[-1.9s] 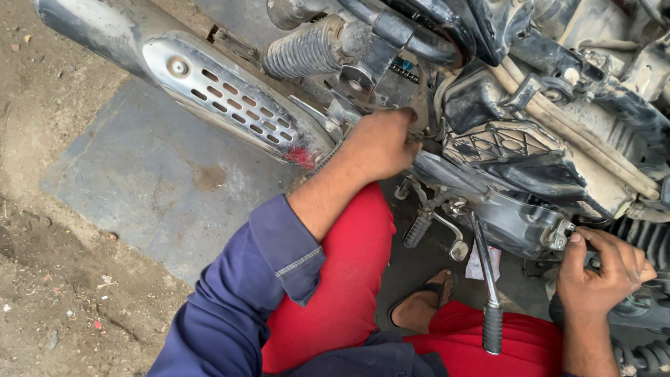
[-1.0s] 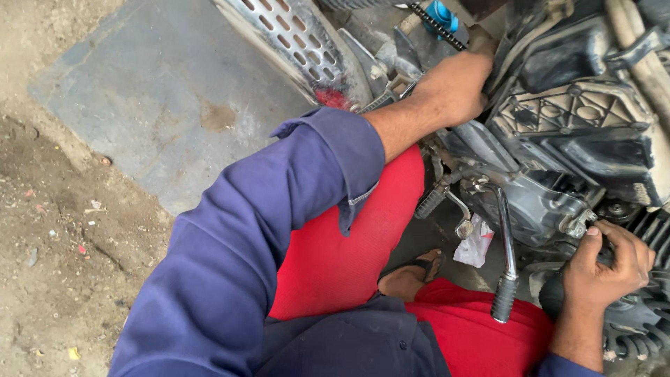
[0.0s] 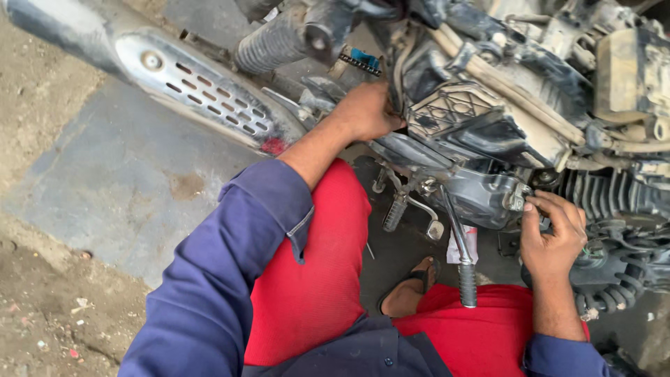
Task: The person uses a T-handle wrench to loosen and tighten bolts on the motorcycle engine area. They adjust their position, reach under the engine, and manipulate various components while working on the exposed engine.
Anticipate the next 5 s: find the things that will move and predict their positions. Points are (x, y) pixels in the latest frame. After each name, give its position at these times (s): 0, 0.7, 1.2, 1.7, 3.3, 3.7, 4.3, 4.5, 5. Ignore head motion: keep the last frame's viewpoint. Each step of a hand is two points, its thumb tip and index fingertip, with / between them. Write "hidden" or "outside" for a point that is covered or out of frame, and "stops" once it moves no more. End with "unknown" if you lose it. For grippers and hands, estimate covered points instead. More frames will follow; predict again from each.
dusty box-shaped plastic housing: (630, 73) (630, 73) (630, 73) (630, 73) (635, 54) (640, 54) (647, 54) stops
left hand: (403, 128)/(398, 95) (402, 132)/(388, 110) (568, 235)/(591, 186) (560, 198)/(581, 162) (628, 95)/outside unknown
right hand: (530, 208)/(531, 205) (569, 241)/(585, 216) (571, 191)/(585, 182) (555, 221)/(579, 193) (574, 224)/(579, 216) (566, 220)/(569, 213) (554, 219)/(557, 213) stops

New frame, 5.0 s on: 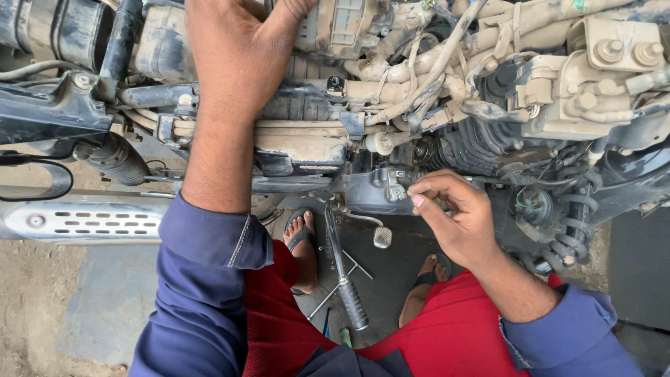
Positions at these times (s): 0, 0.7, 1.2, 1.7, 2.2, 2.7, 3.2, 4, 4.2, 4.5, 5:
dusty box-shaped plastic housing: (333, 26) (325, 31) (327, 37) (358, 45) hidden hidden hidden hidden (332, 72) stops
left hand: (312, 2)/outside (302, 70)/(289, 22) (303, 75)/(297, 38) (380, 118)/(369, 1) unknown
right hand: (418, 199)/(414, 192) (421, 199)/(418, 192) (418, 199)/(416, 190) (417, 200)/(414, 193) (406, 229)/(402, 223) (441, 298)/(418, 272) (487, 321)/(473, 293) (509, 288)/(520, 217) (515, 296)/(508, 230) (498, 306)/(475, 254) (504, 310)/(478, 255)

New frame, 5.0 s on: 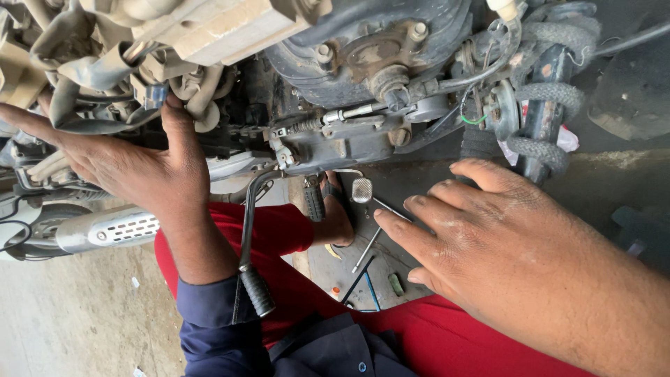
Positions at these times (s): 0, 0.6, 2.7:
right hand: (420, 285)/(387, 210) (416, 282)/(382, 214) (381, 230)/(380, 229)

